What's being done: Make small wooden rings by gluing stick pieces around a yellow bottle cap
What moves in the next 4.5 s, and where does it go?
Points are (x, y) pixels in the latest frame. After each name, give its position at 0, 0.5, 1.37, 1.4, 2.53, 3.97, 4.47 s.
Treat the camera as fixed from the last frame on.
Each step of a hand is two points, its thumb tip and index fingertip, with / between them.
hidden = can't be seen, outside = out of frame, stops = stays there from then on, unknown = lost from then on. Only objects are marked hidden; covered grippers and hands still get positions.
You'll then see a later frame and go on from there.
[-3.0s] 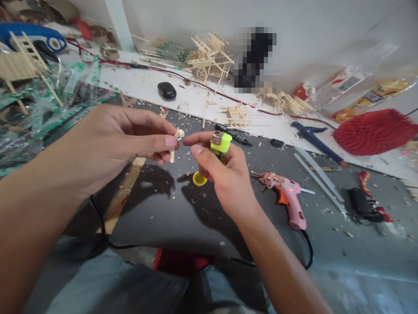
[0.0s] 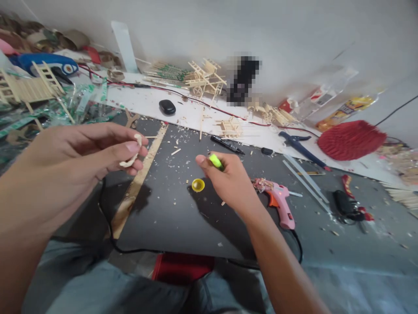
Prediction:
neon green lighter: (216, 161) (241, 206) (258, 202) (261, 202) (273, 203) (280, 206) (290, 216)
larger curved wooden ring segment: (135, 153) (204, 209) hidden hidden (205, 202) (205, 202) hidden
smaller curved wooden ring segment: (223, 203) (225, 202) (228, 204) (228, 203) (219, 168) (214, 163) (232, 209)
left hand: (145, 146)/(140, 142) (208, 201)/(206, 207) (236, 209)/(236, 200) (236, 207)/(236, 199) (206, 174)/(208, 163) (215, 171)/(208, 169) (228, 204)/(228, 205)
right hand: (198, 156)/(210, 176) (234, 204)/(224, 201) (226, 205)/(231, 203) (227, 205)/(232, 203) (238, 190)/(236, 182) (247, 185)/(247, 196) (261, 198)/(252, 199)

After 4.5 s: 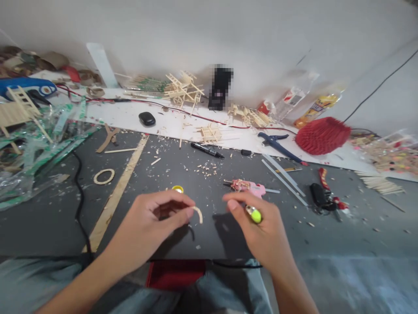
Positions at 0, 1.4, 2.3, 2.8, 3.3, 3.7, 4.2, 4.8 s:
neon green lighter: (253, 214) (242, 235) (245, 234) (239, 225) (235, 221) (232, 224) (233, 231) (235, 233)
larger curved wooden ring segment: hidden (189, 219) (195, 222) (207, 224) (204, 216) (204, 220) (203, 221) (204, 216)
smaller curved wooden ring segment: (199, 213) (221, 225) (226, 225) (219, 226) (217, 219) stops
left hand: (195, 208)/(196, 209) (193, 209)/(189, 209) (196, 216)/(192, 213) (204, 219)/(206, 216) (203, 220)/(205, 217) (203, 227)/(209, 209) (205, 224)/(210, 210) (206, 224)/(212, 218)
right hand: (229, 200)/(222, 201) (222, 230)/(222, 235) (227, 228)/(227, 234) (220, 219)/(218, 228) (219, 217)/(215, 226) (222, 220)/(219, 220) (219, 225)/(213, 217) (218, 228)/(213, 217)

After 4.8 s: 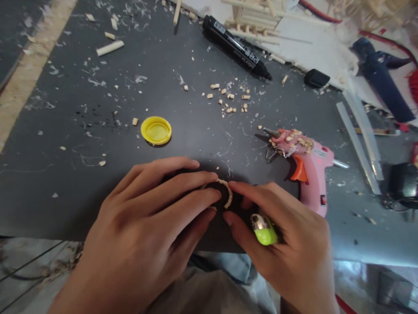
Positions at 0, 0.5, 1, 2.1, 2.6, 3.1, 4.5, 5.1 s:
neon green lighter: (264, 230) (265, 222) (264, 221) (266, 223) (258, 229) (256, 226) (256, 247) (261, 243)
larger curved wooden ring segment: (208, 192) (204, 191) (209, 203) (197, 209) (198, 209) (198, 210) stops
smaller curved wooden ring segment: (230, 194) (229, 192) (228, 194) (228, 200) (226, 200) (224, 201) (227, 221) (228, 218)
left hand: (209, 202)/(223, 194) (205, 204)/(216, 211) (209, 200)/(219, 193) (205, 207)/(210, 198) (209, 211)/(212, 197) (209, 207)/(214, 199) (194, 207)/(212, 197) (197, 209)/(211, 197)
right hand: (229, 207)/(224, 189) (231, 203)/(225, 189) (231, 206)/(226, 190) (238, 211)/(227, 198) (237, 216)/(217, 192) (234, 220)/(215, 192) (239, 222)/(221, 227) (232, 226)/(225, 208)

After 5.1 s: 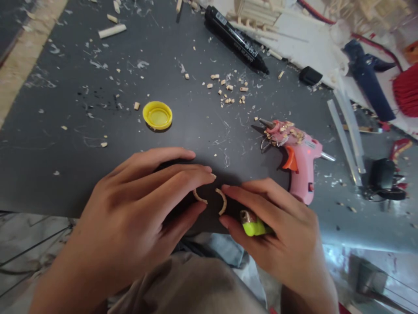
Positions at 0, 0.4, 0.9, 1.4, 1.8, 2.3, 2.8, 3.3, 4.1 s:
neon green lighter: (253, 224) (246, 209) (244, 208) (242, 210) (241, 210) (241, 209) (245, 210) (271, 200) (271, 200)
pink hot glue gun: (300, 148) (300, 148) (300, 148) (300, 148) (300, 148) (300, 148) (300, 148) (344, 166) outside
larger curved wooden ring segment: (197, 194) (195, 192) (196, 194) (197, 194) (196, 194) (195, 193) (193, 170) (195, 180) (200, 168)
smaller curved wooden ring segment: (224, 201) (221, 192) (218, 193) (218, 192) (217, 192) (218, 191) (220, 190) stops
left hand: (195, 191)/(209, 180) (200, 190)/(208, 182) (201, 192)/(213, 182) (196, 194)/(211, 185) (197, 194)/(212, 184) (199, 190)/(211, 181) (192, 188)/(203, 187) (192, 174)/(199, 167) (190, 191)/(209, 200)
right hand: (228, 210)/(221, 192) (219, 200)/(220, 186) (215, 196)/(218, 183) (221, 197)/(217, 185) (221, 195)/(216, 185) (224, 195)/(219, 186) (232, 203)/(224, 188) (302, 192)/(298, 168) (347, 208)/(325, 192)

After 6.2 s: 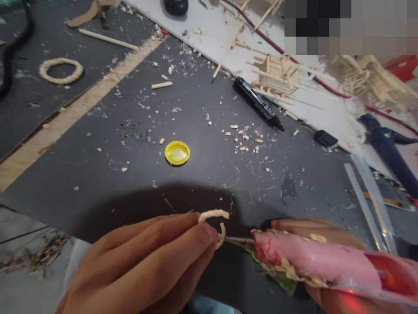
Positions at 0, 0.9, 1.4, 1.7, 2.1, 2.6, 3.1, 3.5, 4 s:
pink hot glue gun: hidden (347, 217) (314, 200) stops
larger curved wooden ring segment: (204, 217) (187, 207) (185, 214) (184, 230) (186, 235) (190, 237) stops
left hand: (166, 268)/(212, 240) (158, 254)/(198, 249) (173, 231)/(189, 235) (176, 230)/(195, 220) (185, 229)/(203, 218) (191, 228)/(208, 219) (189, 229)/(206, 226) (189, 226)/(206, 224) (188, 226)/(207, 219)

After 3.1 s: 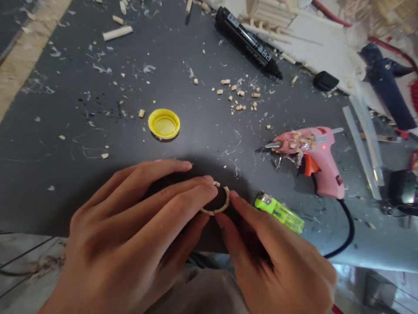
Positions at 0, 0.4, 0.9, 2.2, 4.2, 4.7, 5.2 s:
larger curved wooden ring segment: (203, 209) (203, 209) (202, 208) (201, 207) (201, 205) (217, 196) (220, 200)
smaller curved wooden ring segment: (227, 202) (226, 203) (226, 202) (224, 202) (231, 200) (231, 200) (238, 194)
left hand: (197, 201)/(215, 194) (197, 199)/(214, 193) (195, 200)/(214, 188) (197, 202)/(215, 189) (198, 203)/(216, 191) (200, 207)/(209, 182) (224, 214)/(227, 197)
right hand: (227, 212)/(227, 196) (230, 214)/(227, 196) (228, 214)/(226, 197) (227, 211)/(225, 196) (242, 225)/(233, 211) (417, 237)/(363, 245) unknown

